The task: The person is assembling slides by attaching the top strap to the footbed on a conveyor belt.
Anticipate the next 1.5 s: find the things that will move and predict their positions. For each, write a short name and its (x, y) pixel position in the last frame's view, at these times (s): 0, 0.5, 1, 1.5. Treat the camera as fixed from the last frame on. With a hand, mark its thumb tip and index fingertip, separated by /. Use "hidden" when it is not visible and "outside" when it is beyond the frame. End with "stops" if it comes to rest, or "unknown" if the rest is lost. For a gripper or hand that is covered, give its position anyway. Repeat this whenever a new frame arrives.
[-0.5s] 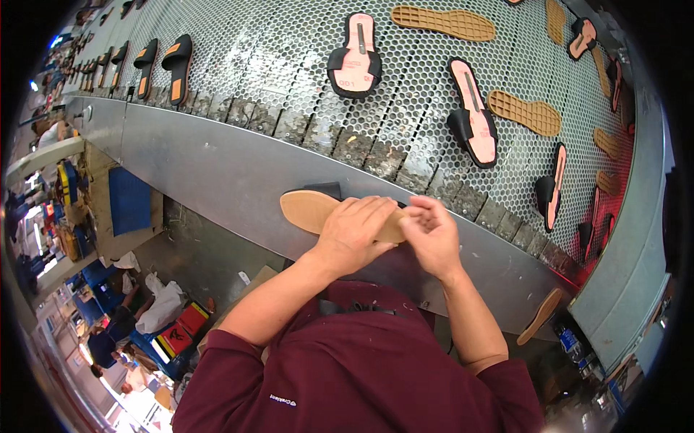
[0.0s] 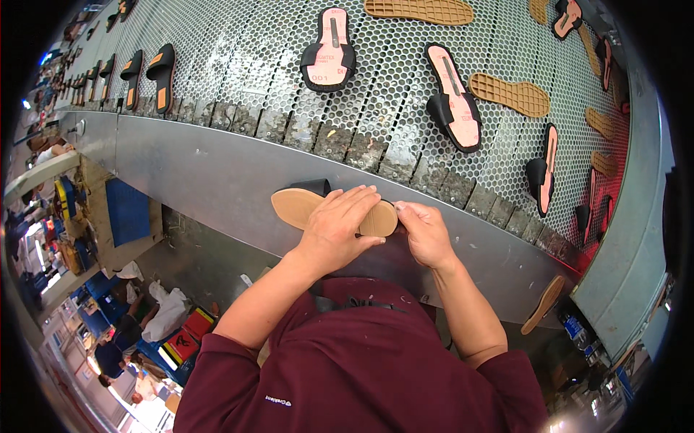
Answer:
black slide sandal with tan sole: (334, 211) (343, 215) (343, 210) (241, 56)
left hand: (377, 240)/(377, 195) (383, 240)/(387, 201) (382, 232)/(385, 198) (259, 130)/(236, 122)
right hand: (401, 204)/(382, 211) (407, 207)/(391, 213) (381, 223)/(382, 204) (388, 73)/(400, 33)

